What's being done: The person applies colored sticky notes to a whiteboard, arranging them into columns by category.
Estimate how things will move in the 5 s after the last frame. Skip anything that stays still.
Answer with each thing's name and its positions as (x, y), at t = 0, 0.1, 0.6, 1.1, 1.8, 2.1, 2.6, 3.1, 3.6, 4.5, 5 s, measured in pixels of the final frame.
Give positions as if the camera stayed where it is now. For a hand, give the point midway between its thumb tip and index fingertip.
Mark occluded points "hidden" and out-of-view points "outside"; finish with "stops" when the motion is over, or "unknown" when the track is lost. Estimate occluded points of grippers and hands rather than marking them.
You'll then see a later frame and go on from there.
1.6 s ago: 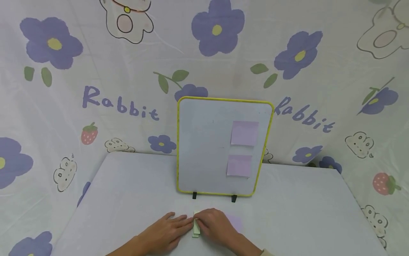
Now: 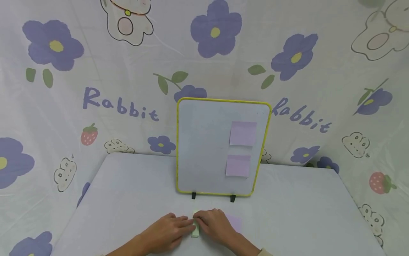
narrow green sticky note: (196, 218) (196, 217) (196, 212) (198, 203) (206, 159) (211, 142) (216, 126) (215, 128) (214, 128) (213, 129) (212, 132)
left hand: (195, 222) (196, 223) (196, 222) (196, 222) (195, 221) (197, 221) (196, 220) (202, 201) (201, 152) (210, 129) (209, 130)
right hand: (199, 210) (199, 210) (201, 205) (203, 195) (210, 165) (215, 150) (218, 134) stops

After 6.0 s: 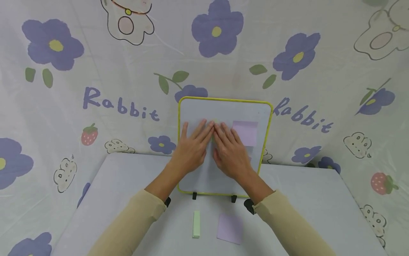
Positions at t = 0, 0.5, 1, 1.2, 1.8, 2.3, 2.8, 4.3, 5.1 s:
narrow green sticky note: (196, 224) (196, 224) (196, 224) (196, 224) (196, 224) (196, 224) (196, 224) (197, 221) (196, 208)
left hand: (213, 137) (213, 139) (212, 142) (212, 144) (197, 185) (195, 207) (196, 213) (194, 219) (196, 220)
right hand: (217, 138) (216, 141) (216, 143) (215, 145) (206, 195) (204, 215) (203, 220) (202, 211) (202, 202)

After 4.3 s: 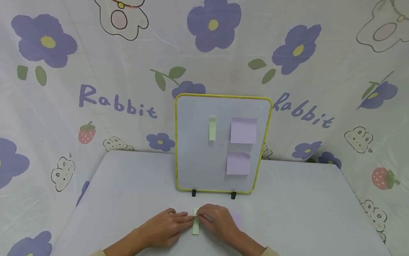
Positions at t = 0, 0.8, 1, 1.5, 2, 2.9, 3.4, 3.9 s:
narrow green sticky note: (196, 218) (195, 206) (197, 199) (203, 180) (203, 168) (207, 159) stops
left hand: (193, 217) (195, 217) (195, 217) (195, 218) (195, 218) (196, 217) (199, 192) (205, 160)
right hand: (201, 208) (201, 200) (203, 195) (208, 183) (208, 173) (212, 163) stops

